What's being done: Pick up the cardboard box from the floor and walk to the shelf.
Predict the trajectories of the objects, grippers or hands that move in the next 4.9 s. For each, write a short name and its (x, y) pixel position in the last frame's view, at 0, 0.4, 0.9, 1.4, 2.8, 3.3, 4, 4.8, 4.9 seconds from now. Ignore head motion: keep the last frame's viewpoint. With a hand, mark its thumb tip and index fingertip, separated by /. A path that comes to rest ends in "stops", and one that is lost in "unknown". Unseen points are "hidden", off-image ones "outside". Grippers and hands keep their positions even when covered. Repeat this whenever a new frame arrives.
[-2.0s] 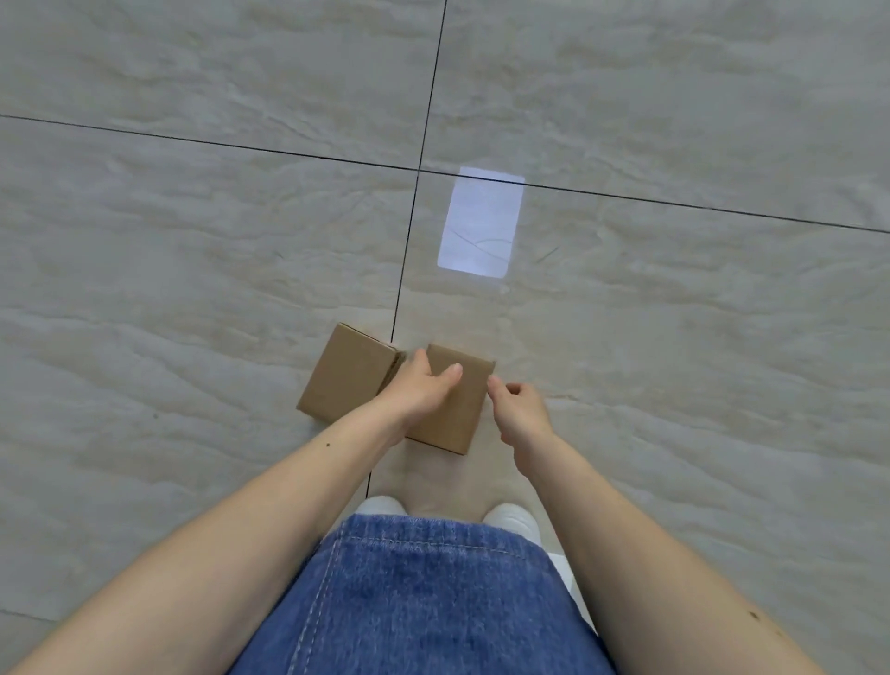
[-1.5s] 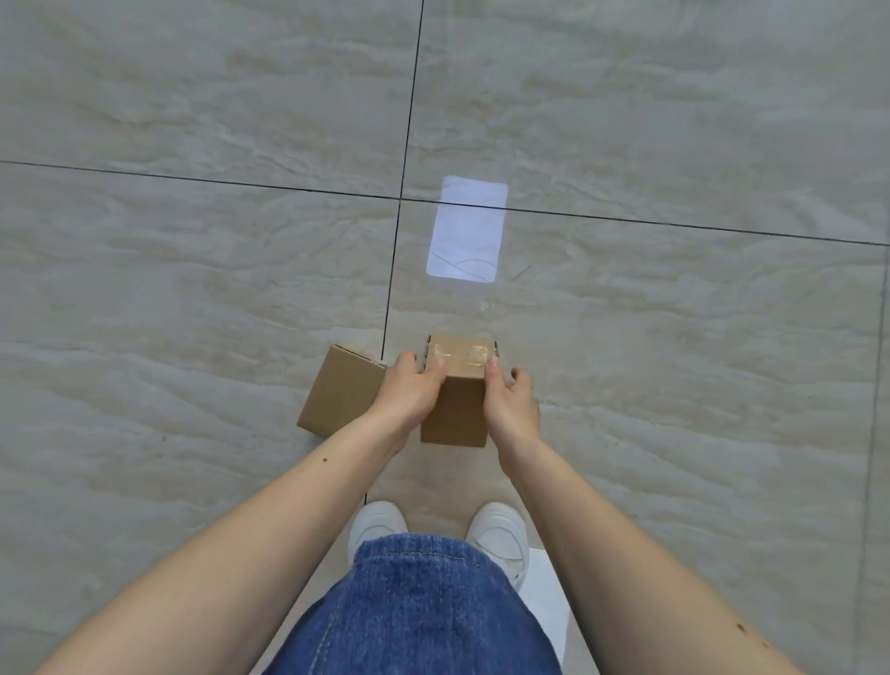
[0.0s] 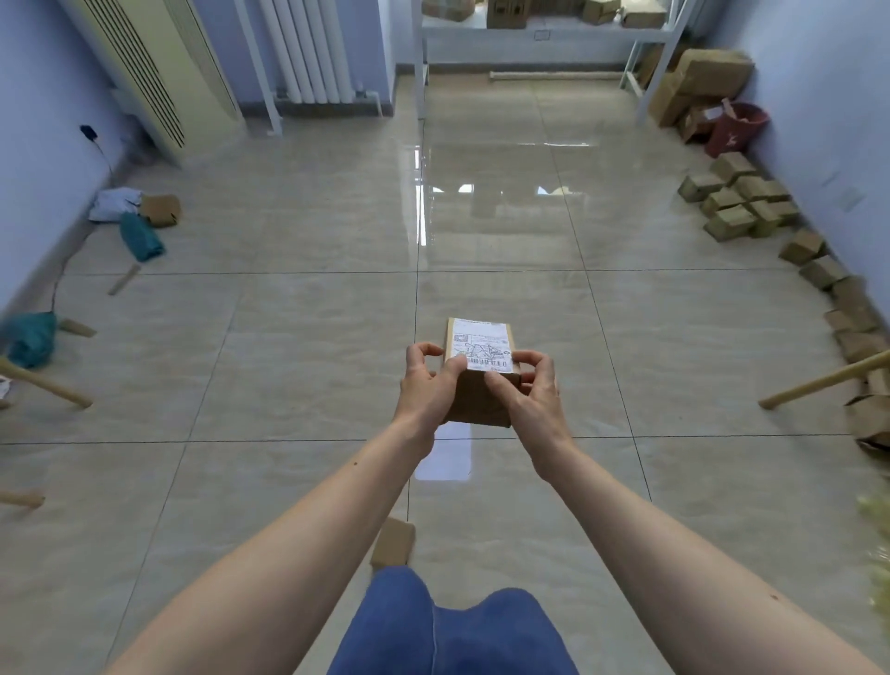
small brown cardboard box with shipping label: (481, 370) (465, 344) (458, 317) (463, 311) (477, 298) (483, 283) (553, 146) (505, 2) outside
left hand: (460, 357)/(445, 353) (456, 339)/(427, 314) (463, 305)/(399, 285) (459, 295)/(420, 294) (460, 293)/(435, 275) (459, 276)/(471, 266) (526, 154)/(520, 160) (490, 14)/(496, 16) (491, 6)/(496, 6)
right hand: (480, 371)/(506, 354) (487, 343)/(500, 333) (493, 304)/(491, 323) (486, 299)/(504, 322) (501, 294)/(508, 300) (509, 284)/(503, 280) (568, 154)/(568, 162) (520, 22)/(524, 32) (517, 13)/(522, 21)

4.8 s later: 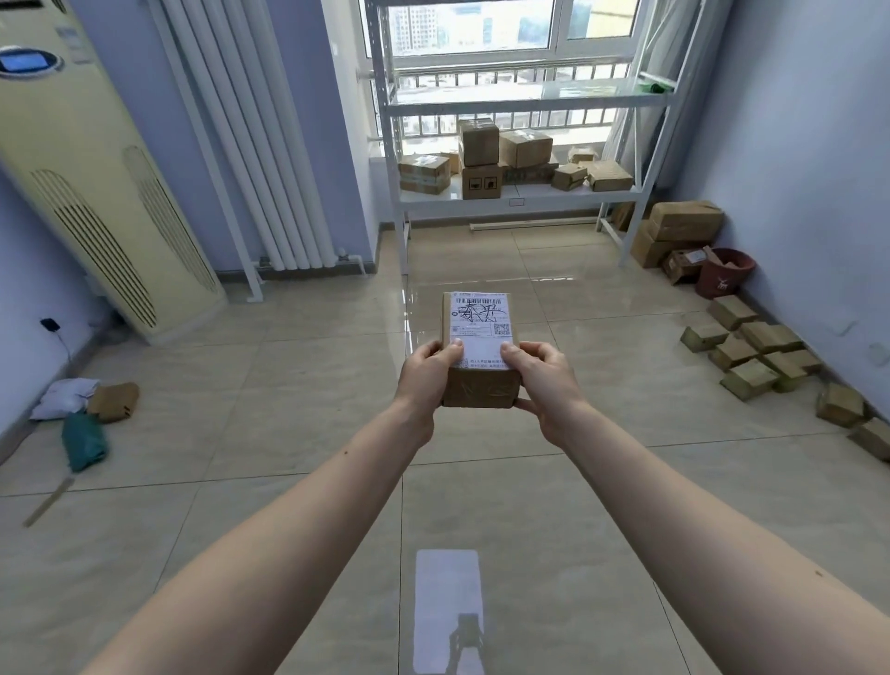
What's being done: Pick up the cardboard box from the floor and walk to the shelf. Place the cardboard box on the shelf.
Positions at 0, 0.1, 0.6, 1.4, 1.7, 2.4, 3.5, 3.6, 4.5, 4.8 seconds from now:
small brown cardboard box with shipping label: (480, 349) (478, 324) (459, 235) (430, 156) (433, 131) (430, 101) (433, 80) (432, 79) (430, 88) (430, 88)
left hand: (460, 342)/(468, 340) (460, 317)/(467, 317) (447, 224)/(451, 225) (419, 145)/(421, 151) (424, 121)/(426, 126) (421, 91)/(423, 97) (427, 76)/(427, 80) (427, 75)/(428, 77) (426, 83)/(427, 87) (427, 79)/(422, 90)
right hand: (502, 344)/(509, 346) (497, 318)/(504, 321) (474, 228)/(478, 233) (439, 147)/(443, 153) (442, 121)/(445, 127) (436, 94)/(439, 99) (438, 73)/(441, 78) (437, 72)/(440, 78) (435, 81)/(436, 88) (434, 78)/(441, 86)

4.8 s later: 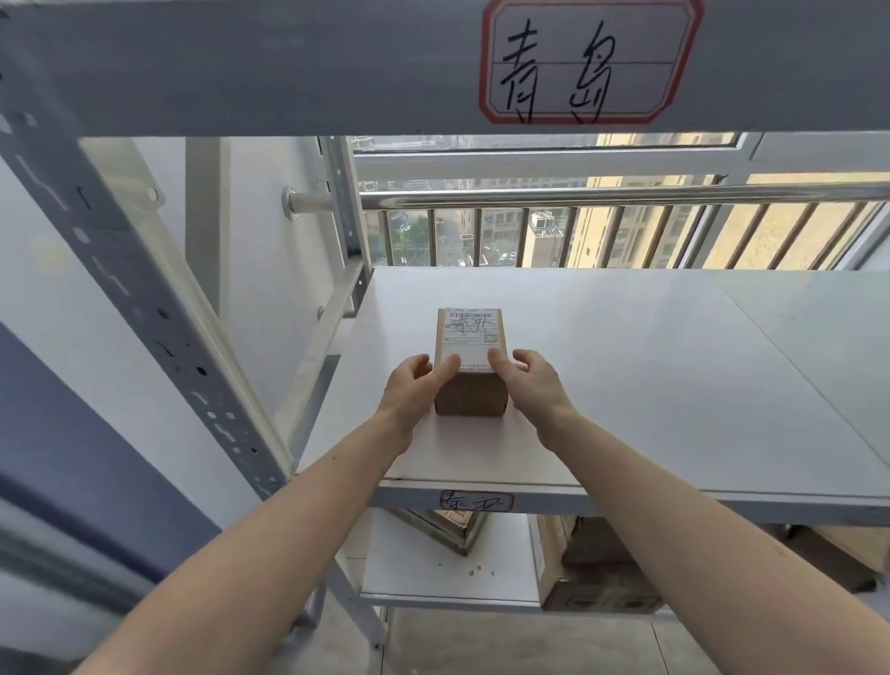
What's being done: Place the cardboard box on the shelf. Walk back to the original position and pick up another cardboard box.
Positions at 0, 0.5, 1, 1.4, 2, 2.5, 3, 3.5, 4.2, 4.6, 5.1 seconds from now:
small brown cardboard box with shipping label: (471, 362) (471, 359) (463, 331) (462, 323) (462, 323) (462, 323) (462, 323) hidden hidden hidden hidden
left hand: (461, 358)/(439, 361) (455, 391)/(443, 360) (446, 360)/(444, 336) (445, 354)/(443, 333) (447, 352)/(417, 336) (372, 376)/(362, 367) (252, 611)/(260, 605) unknown
right hand: (491, 349)/(510, 353) (487, 391)/(510, 357) (479, 358)/(490, 334) (478, 349)/(488, 326) (479, 348)/(517, 316) (435, 365)/(447, 351) (326, 550)/(318, 529) unknown

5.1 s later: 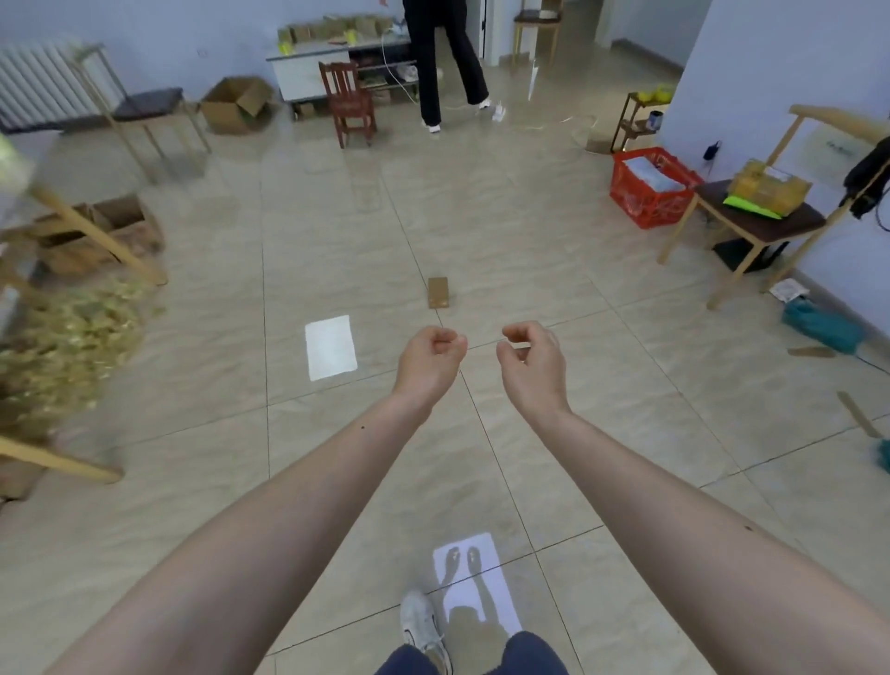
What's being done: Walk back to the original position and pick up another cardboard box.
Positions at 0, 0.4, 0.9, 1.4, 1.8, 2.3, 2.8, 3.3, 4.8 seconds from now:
left hand: (463, 334)/(457, 337) (409, 248)/(407, 254) (384, 168)/(383, 176) (363, 130)/(365, 136) (381, 112)/(384, 117) (403, 89)/(407, 98) (428, 96)/(429, 101) (461, 105)/(461, 107) (445, 238)/(452, 245)
right hand: (505, 343)/(502, 332) (445, 251)/(444, 246) (414, 172)/(412, 171) (388, 136)/(388, 135) (401, 118)/(400, 117) (418, 97)/(417, 96) (429, 110)/(431, 108) (455, 117)/(460, 119) (422, 241)/(417, 249)

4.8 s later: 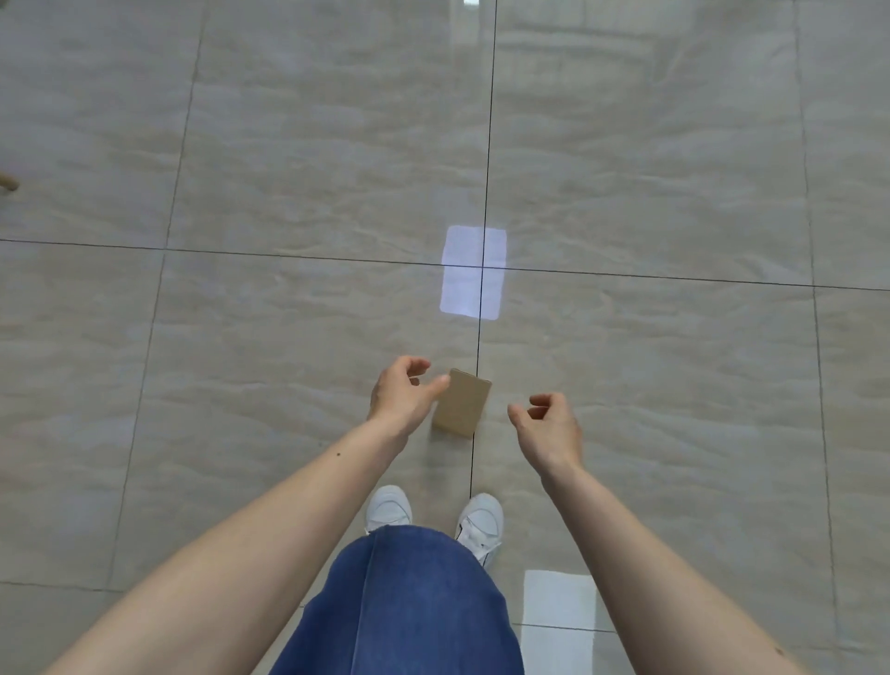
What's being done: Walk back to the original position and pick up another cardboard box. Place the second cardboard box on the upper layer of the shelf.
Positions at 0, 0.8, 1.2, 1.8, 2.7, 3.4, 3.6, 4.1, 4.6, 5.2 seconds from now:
small brown cardboard box with shipping label: (462, 402) (461, 405) (463, 401) (494, 364) hidden hidden hidden hidden hidden hidden
left hand: (447, 375)/(430, 364) (461, 393)/(447, 377) (458, 391)/(450, 376) (486, 353)/(466, 325) unknown
right hand: (512, 402)/(528, 399) (470, 395)/(482, 400) (474, 391)/(481, 392) (515, 346)/(517, 345) unknown

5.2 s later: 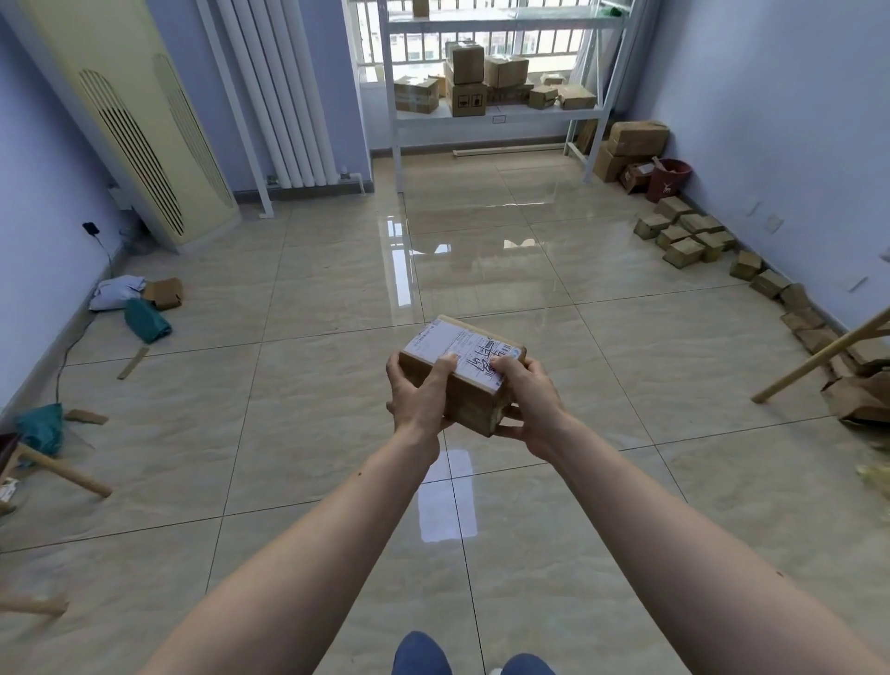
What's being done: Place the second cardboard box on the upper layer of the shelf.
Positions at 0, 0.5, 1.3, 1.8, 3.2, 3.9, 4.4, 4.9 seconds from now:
small brown cardboard box with shipping label: (463, 373) (475, 379) (489, 379) (494, 366) (460, 208) (448, 137) (423, 96) (420, 71)
left hand: (456, 351)/(409, 347) (441, 355)/(417, 356) (456, 356)/(457, 364) (475, 349)/(476, 351) (448, 199)/(445, 201) (438, 130)/(435, 130) (414, 90)/(413, 93) (413, 67)/(414, 70)
right hand: (488, 361)/(499, 362) (504, 360)/(503, 365) (507, 351)/(516, 364) (509, 346)/(519, 356) (471, 205)/(479, 209) (457, 133)/(465, 139) (429, 91)/(436, 96) (425, 66)/(432, 72)

